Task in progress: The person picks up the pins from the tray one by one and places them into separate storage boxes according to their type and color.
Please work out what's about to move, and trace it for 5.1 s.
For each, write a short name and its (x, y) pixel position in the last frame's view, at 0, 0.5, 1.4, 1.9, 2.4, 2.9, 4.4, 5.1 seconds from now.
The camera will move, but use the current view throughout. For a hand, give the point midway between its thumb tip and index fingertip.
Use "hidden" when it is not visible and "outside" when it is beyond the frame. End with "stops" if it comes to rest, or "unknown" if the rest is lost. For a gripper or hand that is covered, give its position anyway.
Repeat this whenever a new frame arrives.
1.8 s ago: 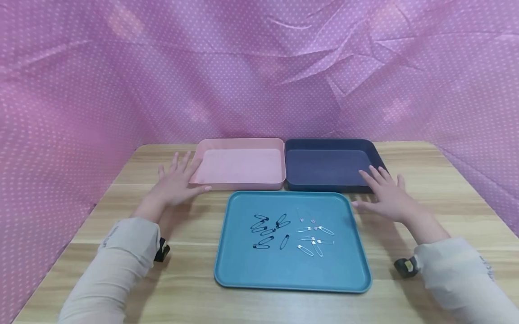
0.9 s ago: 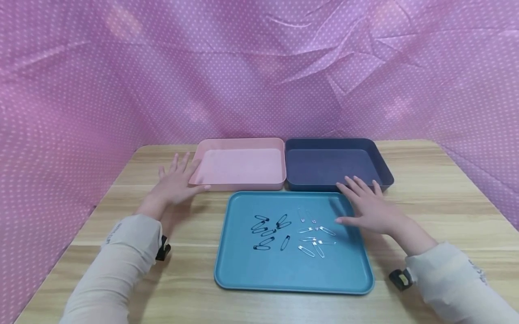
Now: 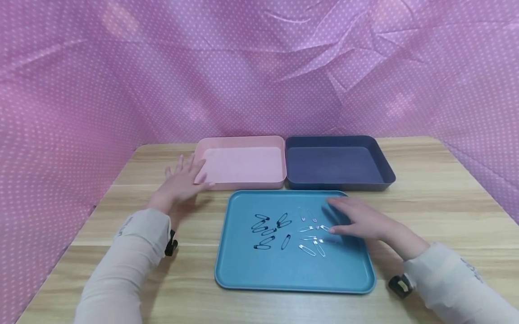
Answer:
silver safety pin: (327, 229) (327, 229) (327, 229) (327, 230) (326, 226) (326, 222) (294, 183) (284, 170)
right hand: (323, 214) (321, 221) (327, 231) (328, 230) (329, 229) (327, 226) (296, 187) (286, 173)

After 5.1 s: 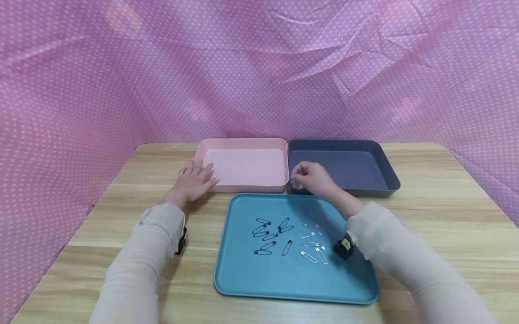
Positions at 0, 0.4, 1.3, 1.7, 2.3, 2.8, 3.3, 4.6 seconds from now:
silver safety pin: (287, 174) (280, 168) (266, 166) (260, 167) (255, 173) (255, 177) stops
right hand: (288, 176) (281, 171) (266, 168) (261, 167) (256, 171) (256, 174) (256, 170) (271, 174)

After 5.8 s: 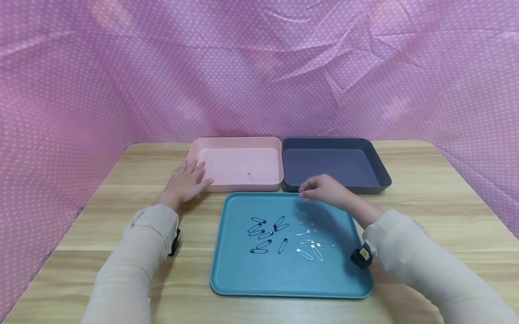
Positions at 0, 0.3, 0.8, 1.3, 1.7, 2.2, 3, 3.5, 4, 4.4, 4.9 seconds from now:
silver safety pin: (316, 227) (316, 227) (316, 227) (316, 227) (316, 227) (316, 227) (315, 224) (306, 218) (296, 203) (286, 192) (278, 183)
right hand: (296, 194) (304, 200) (310, 208) (313, 218) (313, 223) (316, 225) (316, 223) (310, 216) (298, 200) (287, 192) (278, 184)

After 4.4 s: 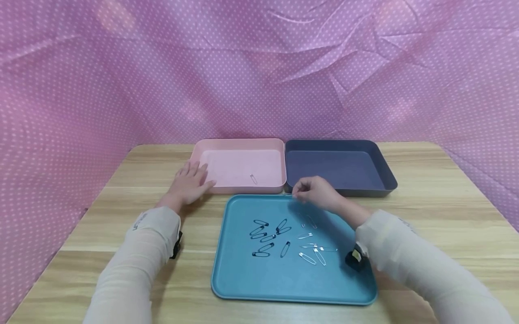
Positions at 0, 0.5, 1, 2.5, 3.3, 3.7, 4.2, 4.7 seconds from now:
silver safety pin: (289, 194) (281, 185) (269, 177) (253, 170) stops
right hand: (290, 195) (281, 187) (271, 179) (254, 169) (253, 168) (253, 167) (263, 170) (272, 175)

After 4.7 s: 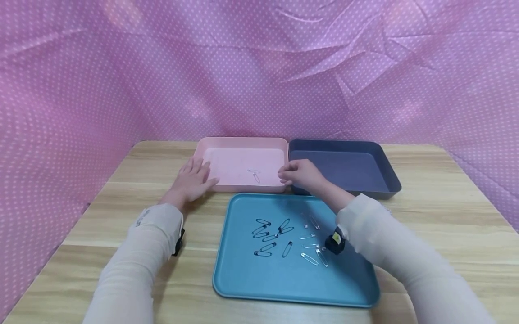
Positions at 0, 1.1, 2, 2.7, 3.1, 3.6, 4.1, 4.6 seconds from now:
silver safety pin: (315, 222) (315, 222) (315, 222) (316, 223) (317, 223) (316, 222) (311, 217) (300, 201)
right hand: (275, 174) (305, 197) (312, 215) (313, 224) (314, 223) (313, 221) (306, 216) (297, 201)

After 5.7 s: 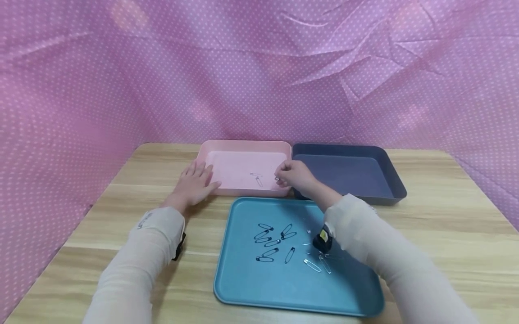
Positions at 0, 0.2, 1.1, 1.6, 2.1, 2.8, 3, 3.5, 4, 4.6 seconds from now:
silver safety pin: (275, 176) (270, 172) (263, 170) stops
right hand: (273, 174) (268, 172) (261, 168) (259, 170) (261, 171) (265, 171) (269, 171) (281, 178) (289, 191) (301, 206)

